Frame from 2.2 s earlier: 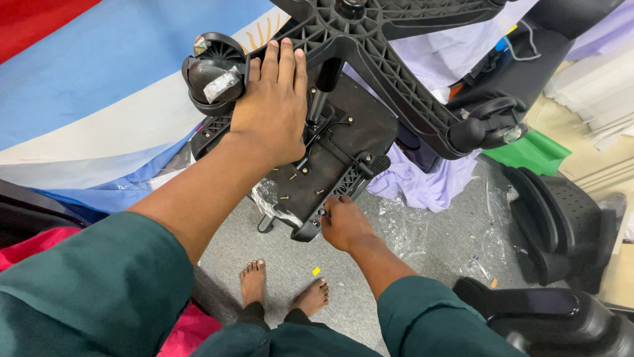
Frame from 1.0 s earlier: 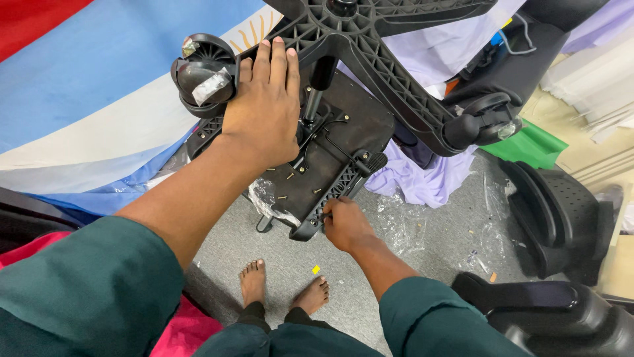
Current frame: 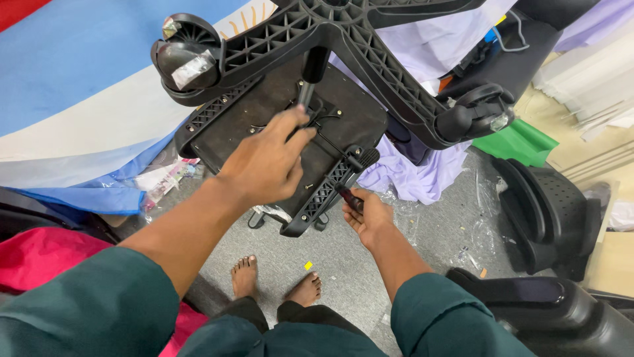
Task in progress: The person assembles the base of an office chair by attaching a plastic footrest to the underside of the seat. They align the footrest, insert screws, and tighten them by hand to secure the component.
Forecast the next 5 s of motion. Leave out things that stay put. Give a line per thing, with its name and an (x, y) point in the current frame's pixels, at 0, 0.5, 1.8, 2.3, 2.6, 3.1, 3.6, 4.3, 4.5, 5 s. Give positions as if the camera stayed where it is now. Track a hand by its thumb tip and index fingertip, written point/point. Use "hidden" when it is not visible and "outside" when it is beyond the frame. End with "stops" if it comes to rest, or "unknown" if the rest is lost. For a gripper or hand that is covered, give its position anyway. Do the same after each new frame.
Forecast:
black plastic loop armrest: (327, 188) (327, 188) (335, 180) (332, 178) (332, 175) (333, 176) (335, 178) (337, 179) (339, 178) (333, 178)
red and black screwdriver: (347, 195) (306, 188) (283, 180) stops
left hand: (293, 161)/(308, 130) (297, 206)/(289, 203) (304, 231)/(294, 212) (304, 247)/(297, 217) (310, 248)/(301, 221) (310, 247)/(301, 222) (312, 250)/(304, 223) (319, 253)/(309, 223) (319, 251)/(311, 216) (311, 236)/(306, 212)
right hand: (356, 192)/(352, 196) (307, 207)/(316, 197) (316, 206)/(329, 212) (307, 199)/(343, 201) (307, 195)/(321, 205) (313, 196)/(323, 207) (316, 197)/(323, 201) (321, 198)/(331, 203) (321, 197)/(332, 203) (316, 190)/(324, 195)

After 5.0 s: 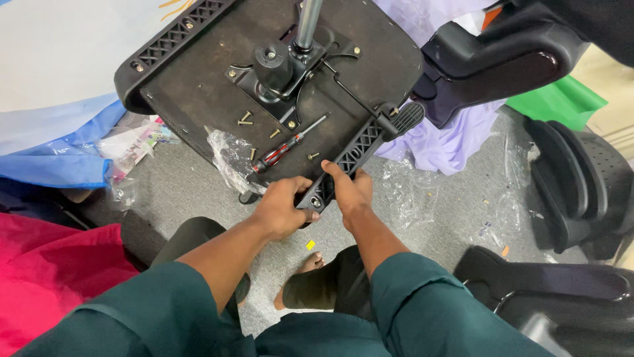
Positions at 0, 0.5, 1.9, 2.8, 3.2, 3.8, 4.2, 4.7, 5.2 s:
black plastic loop armrest: (355, 155) (346, 170) (376, 220) (466, 317) outside outside outside outside outside
small metal screw: (316, 202) (311, 208) hidden (388, 300) outside outside hidden hidden hidden
small metal screw: hidden hidden (453, 193) outside outside outside outside outside outside
left hand: (318, 218)/(312, 188) (309, 220)/(306, 192) (322, 261)/(320, 240) (385, 325)/(401, 285) outside outside outside outside outside
right hand: (325, 163)/(334, 168) (379, 137)/(377, 143) (427, 201)/(451, 187) (529, 352)/(549, 346) outside outside outside outside outside

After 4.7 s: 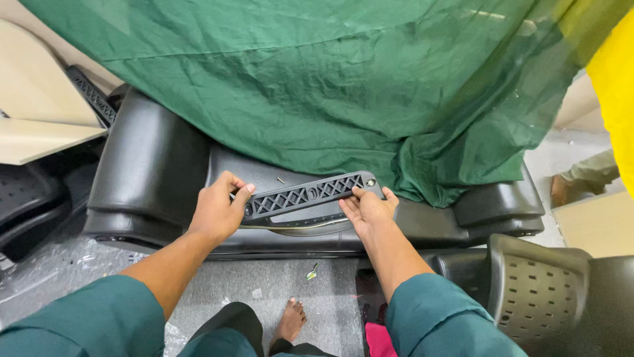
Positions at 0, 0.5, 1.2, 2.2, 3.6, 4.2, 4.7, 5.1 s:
black plastic loop armrest: (307, 200) (290, 103) (313, 47) (310, 50) (320, 61) (308, 96) (301, 76) (296, 65)
small metal screw: (371, 182) (356, 154) hidden (311, 127) (309, 159) (334, 153) (351, 133) (311, 161)
left hand: (251, 187)/(241, 188) (258, 123)/(267, 125) (323, 116)/(313, 126) (310, 103)/(309, 115) (305, 131)/(301, 120) (266, 159)/(271, 161) (274, 134)/(271, 135) (297, 141)/(295, 141)
right hand: (355, 192)/(386, 188) (337, 153)/(364, 154) (314, 124)/(328, 124) (313, 120)/(324, 106) (312, 137)/(317, 142) (336, 136)/(338, 142) (354, 121)/(352, 124) (311, 141)/(307, 141)

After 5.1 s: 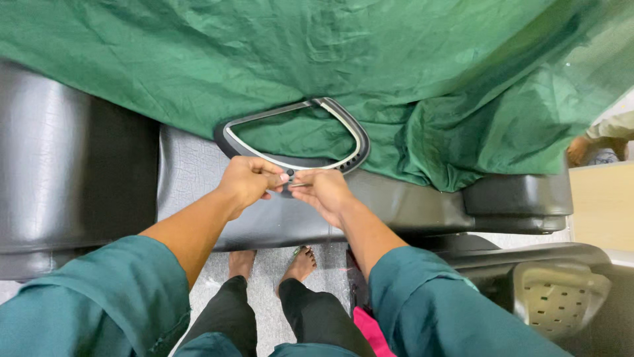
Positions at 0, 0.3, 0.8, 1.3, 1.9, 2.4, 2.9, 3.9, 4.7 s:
small metal screw: hidden (291, 188) (322, 179) (335, 169) (322, 181) (322, 181) (322, 181) hidden hidden
small metal screw: (296, 184) (294, 188) (322, 181) (337, 172) (318, 177) (318, 177) (318, 177) hidden hidden
left hand: (284, 178)/(281, 178) (290, 195)/(282, 190) (265, 194)/(264, 194) (262, 197)/(264, 199) (282, 204)/(282, 206) (329, 223)/(331, 224) (447, 281)/(446, 276) unknown
right hand: (301, 177)/(295, 176) (291, 179)/(280, 184) (327, 183)/(322, 173) (358, 148)/(347, 163) (361, 190)/(347, 195) (390, 234)/(381, 228) (494, 326)/(485, 313) unknown

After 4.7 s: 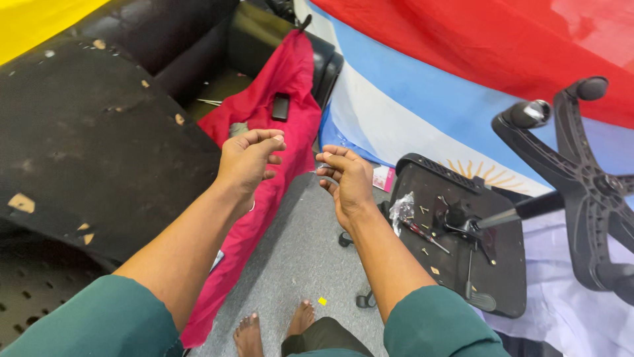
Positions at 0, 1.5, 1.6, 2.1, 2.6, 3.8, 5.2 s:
black five-star chair base with casters: (594, 188) (594, 188) (594, 188) (593, 175) (592, 184) (549, 163) (549, 163)
black office chair seat: (461, 233) (461, 233) (461, 233) (461, 233) (461, 233) (477, 227) (463, 217)
left hand: (280, 140)/(283, 138) (459, 131)/(464, 130) (468, 115)/(477, 120) (492, 126)/(489, 142) (484, 152)/(481, 161) (438, 166)/(431, 160) (398, 192)/(390, 185)
right hand: (328, 155)/(326, 150) (477, 194)/(477, 192) (491, 189)/(488, 191) (518, 158)/(508, 166) (531, 202)/(517, 202) (473, 211)/(505, 215) (456, 226)/(490, 229)

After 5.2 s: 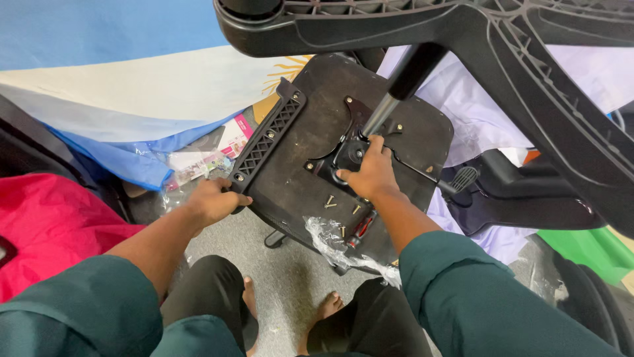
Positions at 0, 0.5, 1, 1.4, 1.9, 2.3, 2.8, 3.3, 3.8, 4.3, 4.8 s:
red and black screwdriver: (364, 227) (379, 215) (375, 219) (375, 232) hidden hidden hidden hidden (350, 268) (348, 299) (366, 330)
black five-star chair base with casters: (475, 15) (475, 15) (475, 15) (475, 15) (475, 15) (397, 63) (405, 78) (427, 89) (440, 113) (432, 192) (432, 192)
black office chair seat: (342, 164) (336, 178) (323, 198) (320, 218) (351, 292) stops
left hand: (248, 202)/(227, 188) (245, 237)/(234, 235) (255, 275)/(246, 275) (285, 320)/(273, 303) (252, 221)/(206, 200) (192, 105)/(153, 95) (186, 96)/(152, 76) (211, 156)/(181, 137) (254, 211)/(220, 190) (276, 237)/(261, 214) (297, 303)/(293, 285)
right hand: (341, 173)/(371, 138) (362, 235)/(392, 222) (379, 222)/(389, 224) (379, 233)/(388, 229) (357, 249)/(370, 237) (356, 262)/(364, 249) (363, 255)/(368, 253) (371, 243)/(369, 252) (351, 268)/(357, 272) (347, 300)/(355, 283) (366, 326)/(366, 314)

